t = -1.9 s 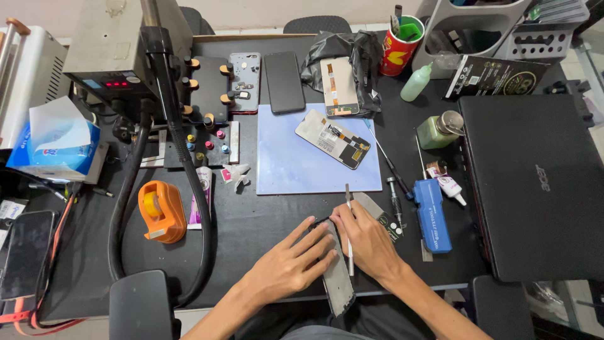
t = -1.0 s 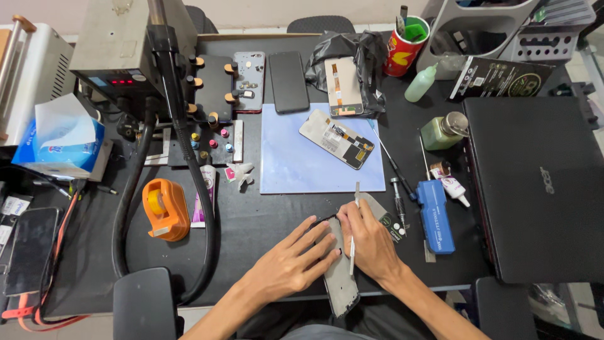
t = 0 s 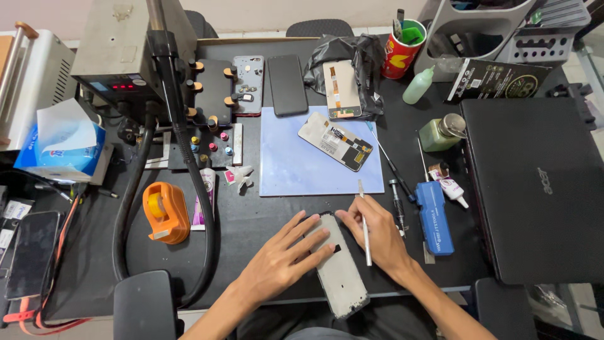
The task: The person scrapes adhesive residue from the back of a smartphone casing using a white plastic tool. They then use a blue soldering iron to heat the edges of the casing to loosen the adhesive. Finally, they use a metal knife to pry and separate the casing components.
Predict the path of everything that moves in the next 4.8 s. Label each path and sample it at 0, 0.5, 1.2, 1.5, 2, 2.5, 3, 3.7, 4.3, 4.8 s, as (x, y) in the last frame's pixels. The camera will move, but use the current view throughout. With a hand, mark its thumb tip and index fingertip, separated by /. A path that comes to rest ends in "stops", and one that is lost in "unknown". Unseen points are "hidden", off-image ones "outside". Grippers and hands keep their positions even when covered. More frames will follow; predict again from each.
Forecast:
gray smartphone casing with black rim: (337, 266) (331, 269) (303, 259) (302, 260) (304, 264) (306, 270) (311, 272) (312, 271) stops
slim silver-white craft knife: (364, 224) (363, 232) (363, 230) (364, 231) (362, 236) (356, 240) (350, 240) (354, 237) (370, 222) (376, 219)
left hand: (313, 263)/(333, 243) (306, 254)/(326, 249) (287, 212)/(327, 211) (292, 217)/(327, 212) (304, 225)/(328, 219) (312, 231)/(331, 224) (315, 234)/(334, 232) (310, 232)/(333, 224) (306, 227)/(334, 228) (303, 224)/(333, 236)
right hand: (341, 215)/(354, 217) (338, 225)/(329, 215) (331, 230)/(324, 219) (336, 225)/(332, 219) (333, 228)/(332, 224) (331, 234)/(335, 231) (333, 237)/(341, 233) (334, 235)/(343, 230) (343, 221)/(345, 225) (349, 215)/(349, 219)

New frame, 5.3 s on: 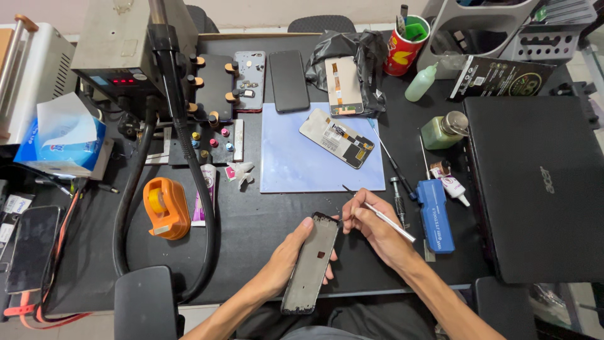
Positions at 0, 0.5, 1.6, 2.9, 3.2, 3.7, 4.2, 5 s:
gray smartphone casing with black rim: (311, 263) (300, 256) (292, 249) (288, 250) stops
slim silver-white craft knife: (379, 214) (387, 211) (376, 220) (356, 258) (352, 261) stops
left hand: (307, 218)/(335, 239) (292, 207)/(329, 216) (282, 199)/(322, 209) (301, 234)/(296, 204) (313, 250)/(294, 204) (313, 249)/(293, 204) (313, 250)/(287, 203) (313, 249)/(287, 204)
right hand: (355, 209)/(355, 214) (356, 207)/(358, 209) (346, 210)/(353, 206) (339, 248)/(347, 243) (334, 251)/(341, 245) stops

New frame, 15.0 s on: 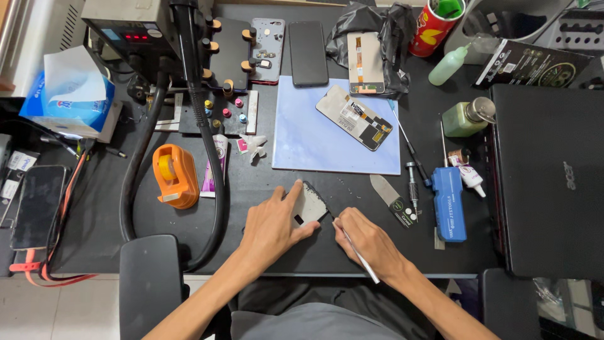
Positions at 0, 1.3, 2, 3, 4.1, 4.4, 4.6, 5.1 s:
gray smartphone casing with black rim: (289, 220) (279, 212) (280, 209) (281, 213) (296, 228) (302, 254) (304, 273) (304, 269)
slim silver-white craft knife: (355, 247) (347, 255) (344, 251) (346, 256) (386, 272) (403, 288) (414, 274) (400, 263)
left hand: (316, 228)/(296, 182) (311, 226)/(300, 179) (311, 222)/(300, 176) (311, 226)/(297, 180) (332, 240)/(307, 182) (339, 265)/(311, 197) (346, 285)/(309, 210) (341, 272)/(313, 222)
right hand: (338, 231)/(342, 225) (334, 240)/(337, 233) (330, 237)/(333, 231) (334, 238)/(337, 231) (373, 258)/(387, 250) (390, 276)/(396, 258) (399, 258)/(384, 250) (368, 262)/(368, 246)

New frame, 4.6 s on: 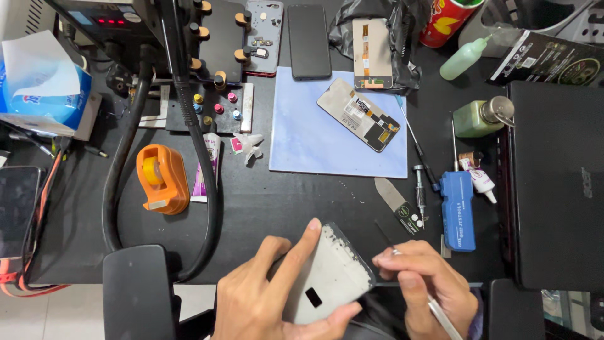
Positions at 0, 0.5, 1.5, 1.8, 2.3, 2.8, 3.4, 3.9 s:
gray smartphone casing with black rim: (306, 291) (305, 284) (300, 261) (299, 252) (303, 248) (302, 245) (304, 250) (305, 258)
slim silver-white craft knife: (422, 288) (406, 275) (351, 258) (360, 254) (392, 254) (385, 244) (374, 251) (360, 255)
left hand: (351, 302)/(311, 222) (344, 286)/(315, 232) (311, 256)/(323, 217) (330, 254)/(322, 209) (339, 259)/(315, 199) (334, 254)/(316, 197) (336, 252)/(327, 211) (327, 254)/(331, 217)
right hand: (406, 271)/(390, 261) (373, 272)/(373, 256) (341, 259)/(342, 240) (345, 250)/(353, 243) (367, 239)/(374, 232) (361, 237)/(362, 222) (354, 247)/(362, 239) (350, 253)/(353, 235)

